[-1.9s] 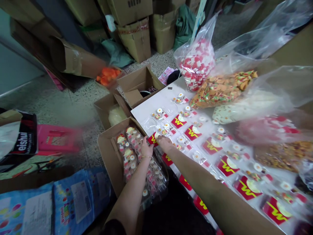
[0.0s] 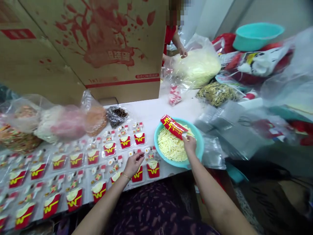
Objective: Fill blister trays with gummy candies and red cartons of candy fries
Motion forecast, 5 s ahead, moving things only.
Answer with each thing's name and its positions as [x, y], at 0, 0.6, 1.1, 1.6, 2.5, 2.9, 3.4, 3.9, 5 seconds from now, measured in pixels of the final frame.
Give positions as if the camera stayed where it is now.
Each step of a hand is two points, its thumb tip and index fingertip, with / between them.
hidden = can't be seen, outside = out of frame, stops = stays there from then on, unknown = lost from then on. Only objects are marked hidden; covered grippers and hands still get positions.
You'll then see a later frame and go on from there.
red fries carton: hidden [186, 135] [195, 144] [156, 153] [167, 147] [172, 148] [172, 147] [172, 147] [159, 145]
stack of red cartons: [174, 127] [176, 126] [180, 125] [180, 127] stops
left hand: [144, 157]/[145, 153] [182, 135]/[181, 138] [191, 147]/[187, 137] [161, 159]/[155, 144] [170, 156]/[165, 140] [173, 154]/[171, 140] [174, 152]/[172, 139] [174, 153]/[172, 141] [161, 150]/[159, 139]
right hand: [183, 137]/[184, 136] [187, 137]/[185, 141] [198, 148]/[197, 152] [192, 142]/[190, 142] [179, 145]/[175, 139] [174, 147]/[170, 144] [175, 148]/[172, 143] [174, 149]/[171, 151] [170, 153]/[167, 148]

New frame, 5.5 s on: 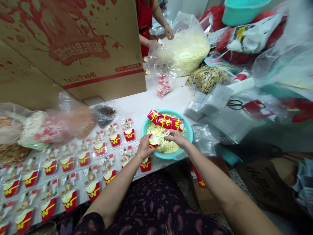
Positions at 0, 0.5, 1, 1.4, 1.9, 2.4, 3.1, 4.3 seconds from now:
red fries carton: [153, 142] [156, 140] [159, 140] [158, 144] [157, 144] [156, 143] [155, 146] [41, 202]
left hand: [155, 147]/[152, 135] [160, 146]/[155, 134] [163, 146]/[157, 135] [158, 141]/[153, 135] [159, 142]/[155, 135] [158, 143]/[154, 135] [158, 145]/[154, 138] [54, 196]/[54, 187]
right hand: [165, 138]/[162, 134] [159, 140]/[155, 136] [158, 140]/[155, 141] [167, 135]/[163, 132] [166, 135]/[163, 134] [158, 140]/[155, 141] [160, 143]/[157, 142] [43, 201]/[53, 199]

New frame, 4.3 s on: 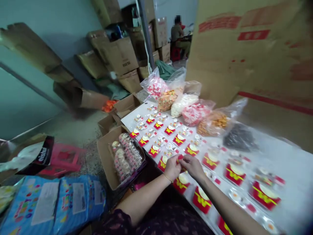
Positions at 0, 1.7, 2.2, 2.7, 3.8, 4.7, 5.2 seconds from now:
red fries carton: [180, 160] [146, 113] stops
left hand: [181, 162]/[183, 155] [153, 120]/[154, 118] [216, 190]/[216, 185] outside outside outside outside

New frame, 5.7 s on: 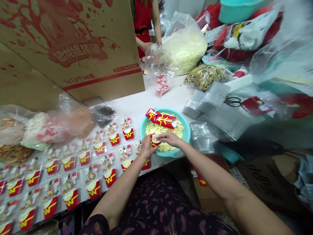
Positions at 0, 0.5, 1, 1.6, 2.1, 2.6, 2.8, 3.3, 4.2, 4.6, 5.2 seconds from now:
red fries carton: [155, 140] [144, 142] [154, 141] [155, 146] [153, 145] [153, 146] [155, 144] [155, 146] [146, 151] [109, 164] outside
left hand: [157, 146]/[153, 135] [147, 146]/[142, 135] [155, 146]/[152, 135] [156, 141]/[154, 138] [154, 140]/[153, 137] [154, 139]/[153, 137] [154, 138]/[154, 136] [157, 143]/[155, 139] [147, 147]/[146, 142] [110, 161]/[109, 157] outside
right hand: [161, 138]/[157, 139] [162, 140]/[160, 139] [157, 138]/[154, 136] [158, 143]/[155, 143] [166, 134]/[162, 131] [166, 132]/[163, 132] [162, 135]/[160, 134] [157, 140]/[153, 141] [147, 146]/[142, 146] [104, 161]/[107, 162] outside

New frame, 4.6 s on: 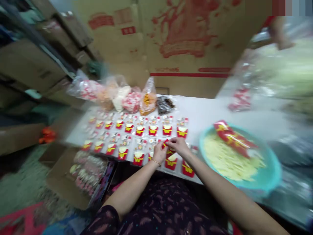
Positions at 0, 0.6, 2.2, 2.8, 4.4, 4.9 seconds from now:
red fries carton: [169, 148] [84, 135] [82, 138] hidden hidden hidden
left hand: [169, 146]/[169, 142] [82, 143]/[81, 142] [79, 144]/[80, 145] [79, 143]/[79, 141] [216, 167]/[223, 151] [214, 134]/[220, 137]
right hand: [168, 143]/[168, 145] [83, 131]/[85, 132] [84, 134]/[84, 135] unknown

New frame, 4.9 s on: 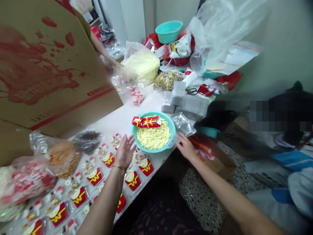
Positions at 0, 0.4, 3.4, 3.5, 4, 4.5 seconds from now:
stack of red cartons: [146, 122] [147, 119] [147, 110] stops
teal basin of candy fries: [154, 133] [153, 125] [153, 116] stops
left hand: [126, 138]/[132, 135] [146, 139]/[148, 139] unknown
right hand: [175, 143]/[173, 137] [163, 141]/[162, 141] unknown

